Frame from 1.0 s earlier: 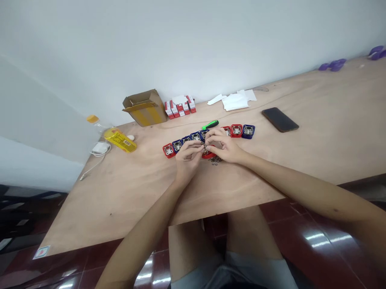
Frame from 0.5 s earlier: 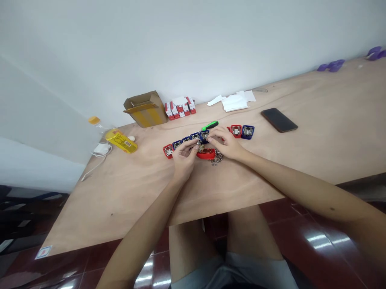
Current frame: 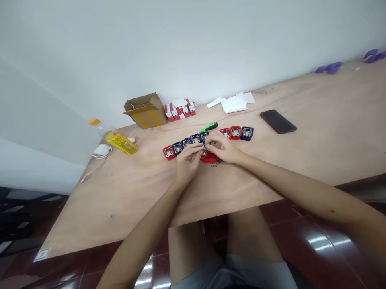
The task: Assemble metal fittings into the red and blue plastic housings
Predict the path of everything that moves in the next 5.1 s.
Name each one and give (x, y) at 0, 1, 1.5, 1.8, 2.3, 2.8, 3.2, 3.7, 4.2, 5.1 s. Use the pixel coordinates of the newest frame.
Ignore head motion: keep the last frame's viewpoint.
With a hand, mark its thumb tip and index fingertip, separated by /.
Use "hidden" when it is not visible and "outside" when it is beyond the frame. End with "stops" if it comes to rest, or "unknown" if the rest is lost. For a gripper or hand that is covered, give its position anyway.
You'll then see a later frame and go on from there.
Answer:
red plastic housing with metal fitting: (209, 157) (203, 145) (205, 148) (204, 147) (204, 148) (217, 131) (214, 135) hidden hidden hidden
blue plastic housing with metal fitting: (204, 137) (204, 137) (204, 137) (204, 137) (204, 137) (204, 137) (204, 137) (204, 138) (206, 141) (202, 146)
left hand: (203, 151)/(206, 148) (203, 153)/(198, 138) (208, 156)/(203, 144) (207, 153)/(202, 143) (208, 157)/(200, 141) (202, 148)/(191, 155) (199, 150)/(187, 159) (199, 150)/(188, 160) (198, 150)/(188, 160) (208, 155)/(200, 136)
right hand: (205, 145)/(206, 148) (207, 151)/(204, 149) (208, 152)/(199, 137) (208, 150)/(198, 144) (208, 155)/(199, 146) (218, 139)/(212, 122) (217, 142)/(210, 125) (210, 145)/(204, 135) (208, 146)/(207, 140) (208, 153)/(199, 138)

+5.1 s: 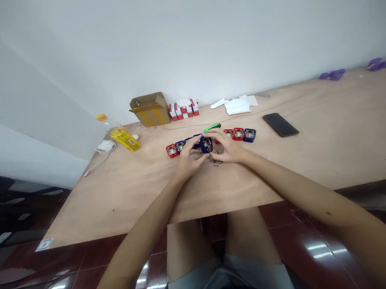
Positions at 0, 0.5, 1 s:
blue plastic housing with metal fitting: (206, 144) (205, 148) (212, 155)
left hand: (211, 154)/(203, 136) (210, 156)/(204, 138) (215, 165)/(210, 145)
right hand: (211, 152)/(202, 138) (212, 153)/(202, 143) (215, 140)/(214, 146)

